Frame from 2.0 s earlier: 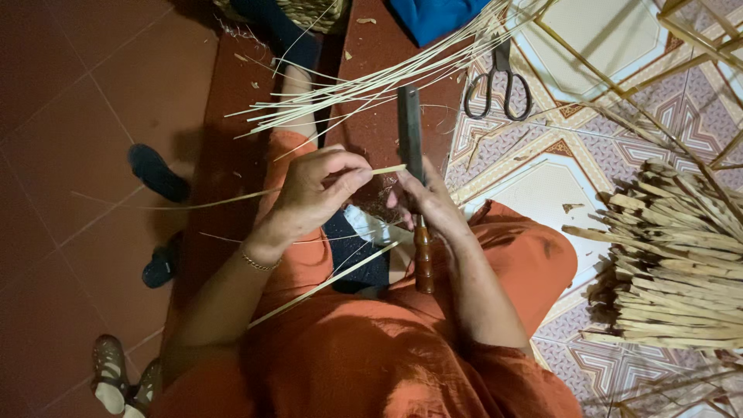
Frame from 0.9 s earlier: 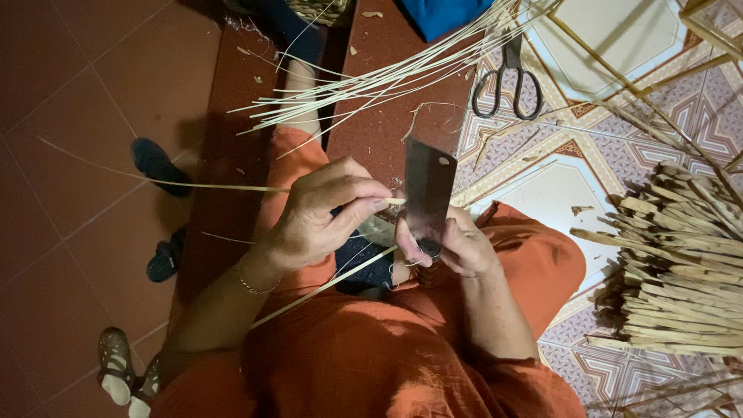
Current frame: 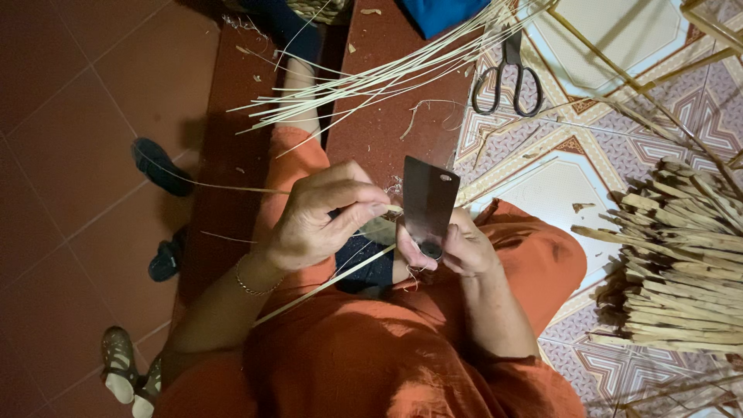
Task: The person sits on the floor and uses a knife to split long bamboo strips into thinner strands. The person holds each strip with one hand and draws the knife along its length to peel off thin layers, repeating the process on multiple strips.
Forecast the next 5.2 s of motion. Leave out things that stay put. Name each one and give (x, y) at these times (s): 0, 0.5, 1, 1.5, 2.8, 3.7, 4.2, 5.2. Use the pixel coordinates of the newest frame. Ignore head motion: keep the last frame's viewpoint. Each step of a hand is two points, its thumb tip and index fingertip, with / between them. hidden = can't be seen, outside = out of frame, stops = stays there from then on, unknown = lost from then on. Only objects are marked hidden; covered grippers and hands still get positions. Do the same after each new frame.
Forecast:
cleaver knife with wooden handle: (428, 214) (421, 214) (416, 213) (411, 216) (422, 209) (417, 198) (409, 195) (403, 188)
long thin bamboo strip: (261, 190) (264, 189) (259, 186) (264, 181) (268, 177) (245, 185) (241, 184) (200, 199)
left hand: (384, 211)/(389, 206) (385, 212)/(385, 206) (384, 210)/(378, 209) (389, 215)/(379, 212) (384, 212)/(376, 214) (380, 205)/(366, 206) (380, 204)/(365, 208) (374, 198)/(362, 197)
right hand: (454, 230)/(393, 214) (448, 231)/(394, 222) (443, 235)/(395, 216) (443, 240)/(394, 222) (447, 226)/(391, 211) (443, 210)/(381, 205) (433, 201)/(376, 208) (428, 188)/(373, 197)

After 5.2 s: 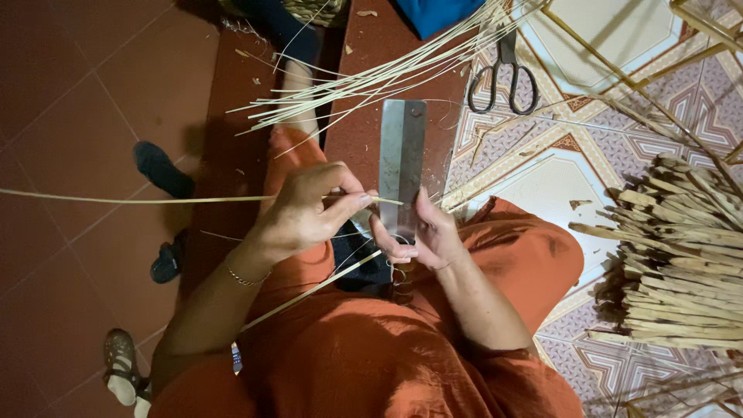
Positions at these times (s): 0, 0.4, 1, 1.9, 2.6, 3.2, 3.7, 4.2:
cleaver knife with wooden handle: (401, 188) (399, 190) (402, 181) (402, 172) (411, 182) (464, 332) (521, 292) (476, 142)
long thin bamboo strip: (197, 201) (221, 195) (206, 214) (349, 197) (194, 252) (276, 303) (399, 366) (387, 271)
left hand: (372, 198)/(360, 197) (371, 200)/(358, 201) (388, 209)/(359, 203) (344, 211)/(336, 213) (362, 199)/(359, 196) (389, 356)/(380, 348) (385, 354)/(361, 341) (373, 268)/(366, 259)
right hand: (425, 188)/(371, 197) (424, 194)/(368, 204) (427, 186)/(383, 186) (425, 159)/(389, 179) (441, 180)/(383, 200) (514, 330)/(438, 387) (547, 299)/(449, 329) (495, 170)/(439, 173)

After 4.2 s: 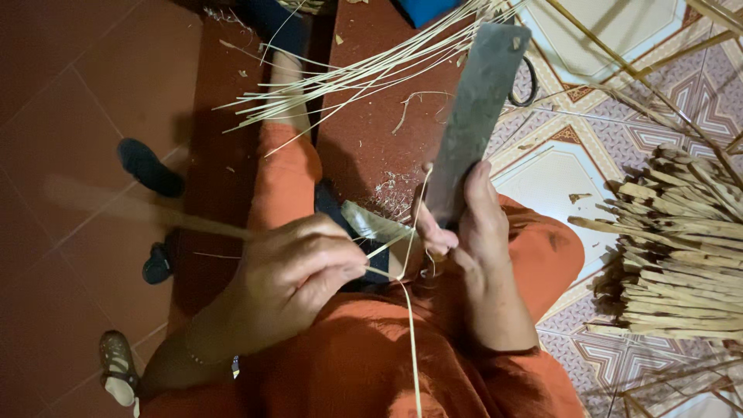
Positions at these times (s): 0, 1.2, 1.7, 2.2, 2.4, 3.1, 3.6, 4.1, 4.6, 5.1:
cleaver knife with wooden handle: (468, 137) (390, 204) (422, 149) (425, 121) (425, 117) (388, 147) (408, 142) (416, 145) (415, 147) (390, 164)
long thin bamboo strip: (377, 272) (239, 235) (353, 192) (364, 166) (370, 162) (373, 150) (373, 146) (372, 153) (370, 132) (374, 168)
left hand: (363, 268)/(356, 259) (360, 222)/(350, 216) (339, 199)/(335, 200) (355, 170)/(353, 169) (361, 165)/(363, 163) (361, 150)/(354, 153) (360, 154)/(358, 158) (365, 158)/(365, 159) (357, 140)/(356, 139) (360, 172)/(358, 175)
right hand: (487, 165)/(430, 169) (423, 216)/(380, 220) (444, 147)/(407, 170) (441, 104)/(418, 131) (441, 95)/(418, 124) (408, 132)/(379, 164) (423, 123)/(398, 143) (428, 117)/(405, 138) (436, 115)/(399, 142) (413, 156)/(378, 161)

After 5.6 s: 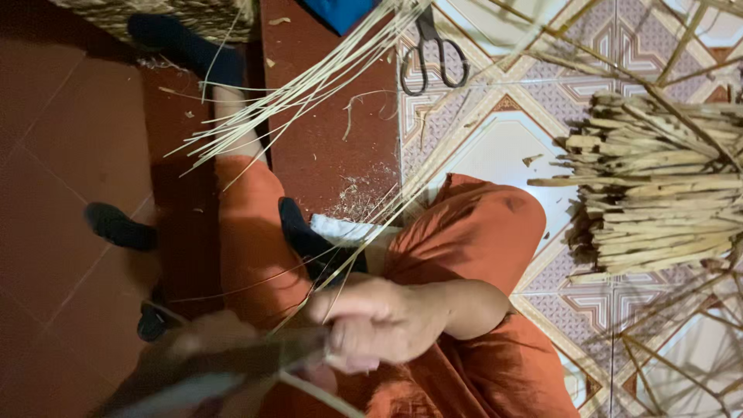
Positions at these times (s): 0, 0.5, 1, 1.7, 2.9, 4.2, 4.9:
cleaver knife with wooden handle: (238, 366) (270, 321) (300, 279) (358, 140) (390, 125) (337, 177) (283, 237)
long thin bamboo strip: (296, 383) (369, 283) (306, 322) (325, 227) (336, 200) (287, 132) (310, 164)
left hand: (283, 321)/(271, 325) (285, 329)/(271, 330) (280, 300)/(263, 300) (296, 234)/(296, 232) (322, 220)/(325, 214) (284, 224)/(284, 213) (276, 257)/(281, 257)
right hand: (350, 337)/(331, 350) (329, 382)/(302, 387) (403, 299)/(379, 310) (370, 132)/(360, 152) (395, 98)/(381, 116) (340, 185)/(346, 181) (295, 239)/(285, 222)

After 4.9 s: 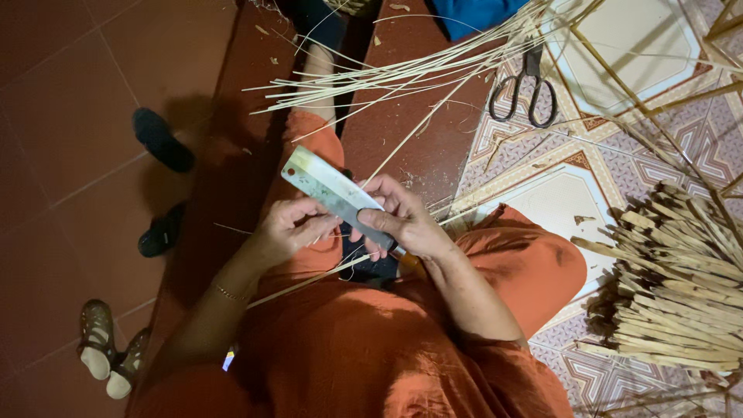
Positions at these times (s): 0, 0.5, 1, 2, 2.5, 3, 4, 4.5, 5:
cleaver knife with wooden handle: (352, 208) (362, 197) (380, 184) (382, 182) (409, 166) (382, 187) (390, 181) (416, 169) (424, 165)
long thin bamboo strip: (397, 149) (401, 157) (403, 159) (411, 159) (383, 176) (342, 180) (360, 186) (374, 177) (362, 177)
left hand: (331, 224)/(334, 226) (303, 249)/(306, 250) (284, 261)/(286, 261) (341, 202)/(342, 202) (303, 218)/(304, 223) (287, 204)/(293, 207) (328, 202)/(335, 208) (293, 211)/(296, 219) (297, 207)/(305, 197)
right hand: (363, 214)/(357, 195) (375, 203)/(370, 187) (389, 188)/(387, 174) (386, 189)/(387, 175) (412, 172)/(417, 161) (391, 195)/(382, 175) (392, 187)/(395, 168) (419, 174)/(423, 159) (424, 169)/(431, 156)

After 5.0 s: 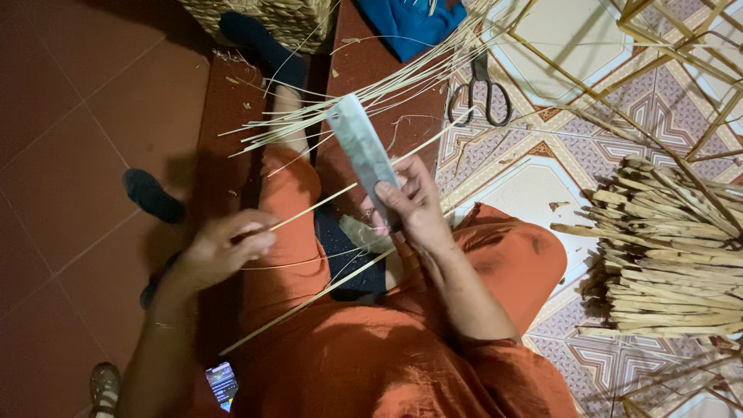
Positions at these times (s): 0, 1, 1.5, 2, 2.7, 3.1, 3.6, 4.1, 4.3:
cleaver knife with wooden handle: (380, 180) (395, 182) (457, 157) (444, 156) (345, 202) (342, 211) (355, 195) (367, 186) (383, 179)
long thin bamboo strip: (325, 201) (288, 221) (149, 124) (221, 155) (303, 190) (361, 167) (389, 158) (394, 159) (355, 179)
left hand: (269, 238)/(277, 228) (271, 231)/(279, 234) (118, 181)/(119, 187) unknown
right hand: (379, 184)/(385, 171) (398, 173)/(401, 162) (464, 133)/(462, 127) (448, 136)/(439, 117) (350, 201)/(339, 175) (342, 208)/(335, 185) (360, 197)/(359, 178) (375, 186)/(376, 170) (385, 180)/(388, 165)

